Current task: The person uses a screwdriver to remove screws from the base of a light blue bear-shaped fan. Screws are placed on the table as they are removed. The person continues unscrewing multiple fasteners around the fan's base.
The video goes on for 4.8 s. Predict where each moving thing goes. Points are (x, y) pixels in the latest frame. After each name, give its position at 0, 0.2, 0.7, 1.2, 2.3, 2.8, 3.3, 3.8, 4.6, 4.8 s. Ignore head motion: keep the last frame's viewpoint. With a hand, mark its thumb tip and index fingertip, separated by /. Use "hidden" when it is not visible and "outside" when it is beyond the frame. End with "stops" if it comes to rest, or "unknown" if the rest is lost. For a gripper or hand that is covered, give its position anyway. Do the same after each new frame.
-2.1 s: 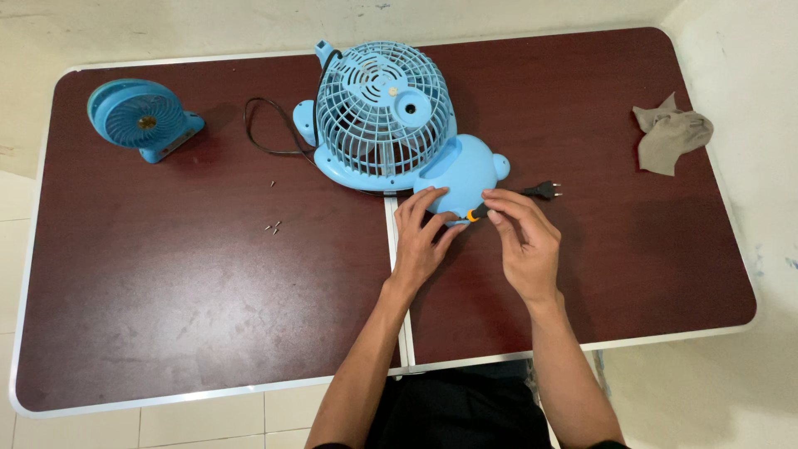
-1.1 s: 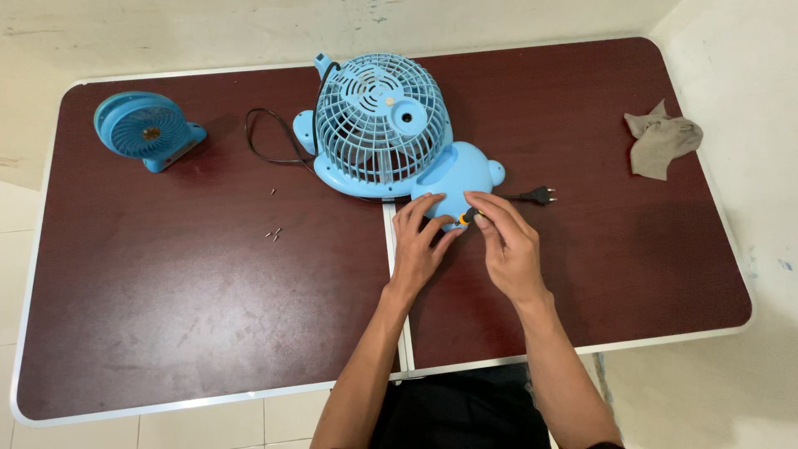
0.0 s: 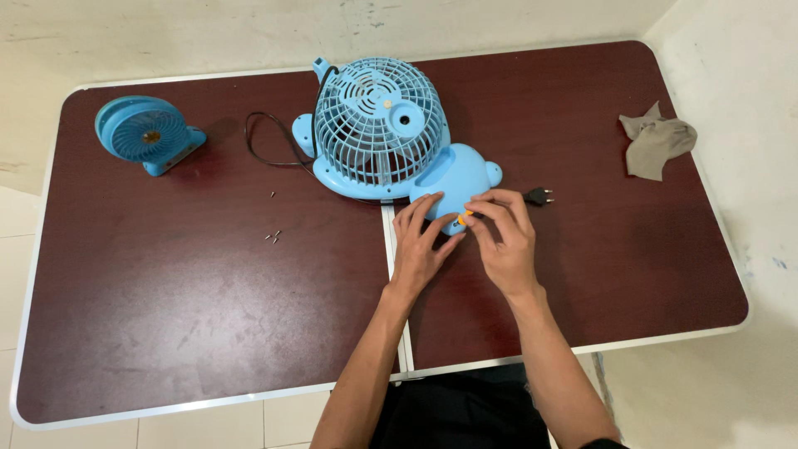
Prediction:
black and orange screwdriver: (468, 216) (469, 214) (471, 211) (471, 211) (469, 217) (489, 215) (486, 220) (491, 223) (485, 231) (484, 233)
left hand: (461, 237)/(454, 216) (449, 237)/(456, 213) (451, 237)/(454, 215) (451, 235)/(454, 215) (452, 236)/(455, 216) (454, 241)/(453, 218) (452, 228)/(451, 222) (446, 223)/(445, 215) (447, 229)/(449, 216) (450, 232)/(449, 216)
right hand: (464, 219)/(468, 205) (471, 212)/(473, 200) (476, 212)/(474, 192) (479, 211)/(477, 198) (470, 218)/(472, 208) (485, 211)/(492, 188) (480, 215)/(484, 197) (487, 213)/(492, 196) (457, 228)/(459, 222) (461, 225)/(465, 220)

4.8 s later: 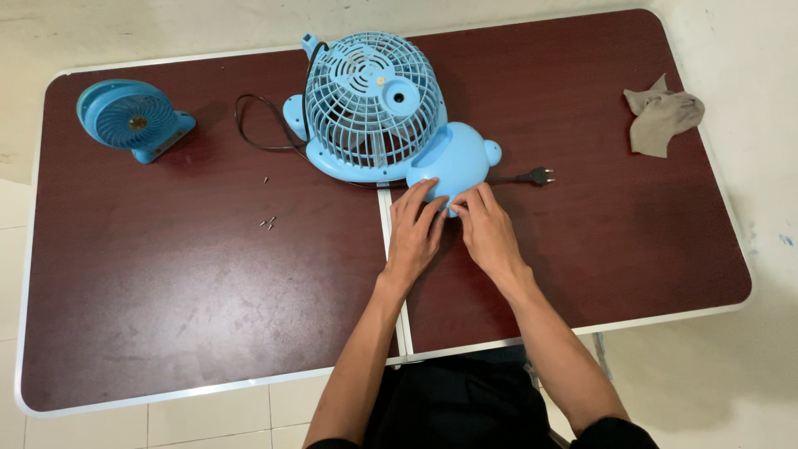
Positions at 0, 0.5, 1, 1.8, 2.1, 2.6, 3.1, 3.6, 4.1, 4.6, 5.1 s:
black and orange screwdriver: (479, 214) (476, 219) (492, 190) (475, 190) (474, 188) (472, 189) (467, 192) (461, 202) stops
right hand: (456, 206)/(460, 201) (453, 210)/(455, 202) (491, 183)/(503, 167) (468, 190)/(478, 173) (467, 186)/(470, 170) (466, 184)/(470, 164) (471, 192)/(462, 173) (466, 205)/(458, 192) (463, 203)/(457, 191) (469, 197)/(461, 187) (460, 206)/(463, 194)

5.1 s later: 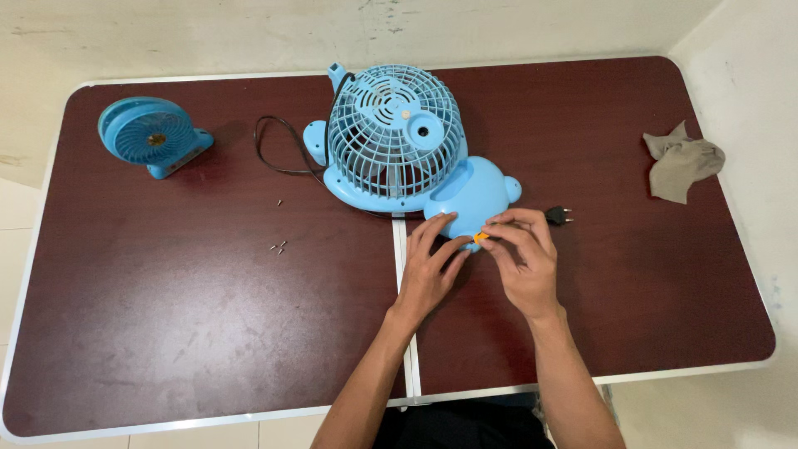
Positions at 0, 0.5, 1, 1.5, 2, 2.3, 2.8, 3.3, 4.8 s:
black and orange screwdriver: (481, 236) (494, 233) (502, 233) (503, 235) (507, 238) (505, 238) (508, 244) (488, 242) (428, 226)
left hand: (468, 255)/(469, 239) (467, 255)/(465, 241) (446, 263)/(462, 246) (450, 260)/(458, 247) (459, 263)/(455, 258) (450, 256)/(460, 241) (463, 231)/(466, 220) (454, 236)/(453, 223) (281, 242)/(280, 231)
right hand: (481, 240)/(485, 228) (497, 233)/(500, 221) (504, 231)/(507, 218) (507, 232)/(511, 218) (511, 235)/(515, 221) (510, 234)/(514, 220) (484, 240)/(488, 220) (465, 237)/(463, 229) (407, 222)/(404, 209)

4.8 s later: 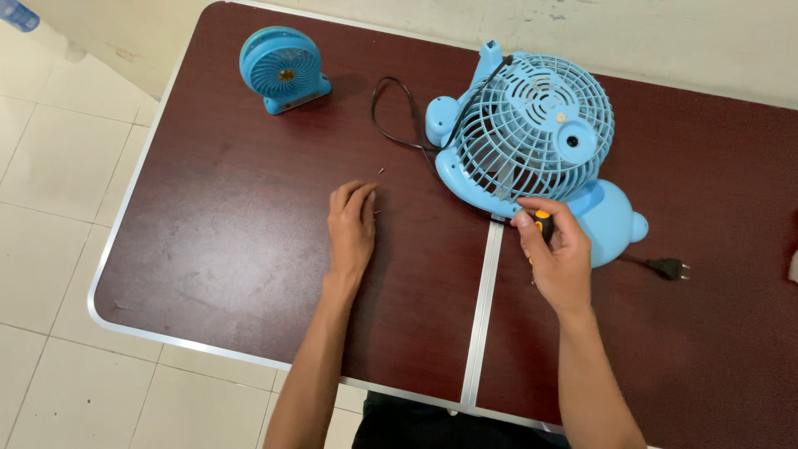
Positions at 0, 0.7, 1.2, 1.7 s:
black and orange screwdriver: (541, 229) (648, 250) (667, 258) (633, 280)
left hand: (372, 195)/(373, 182) (385, 200)/(391, 186) (545, 264)/(548, 232) (567, 277)/(562, 229)
right hand: (520, 218)/(519, 202) (635, 226)/(643, 210) (661, 228)/(659, 216) (611, 261)/(620, 238)

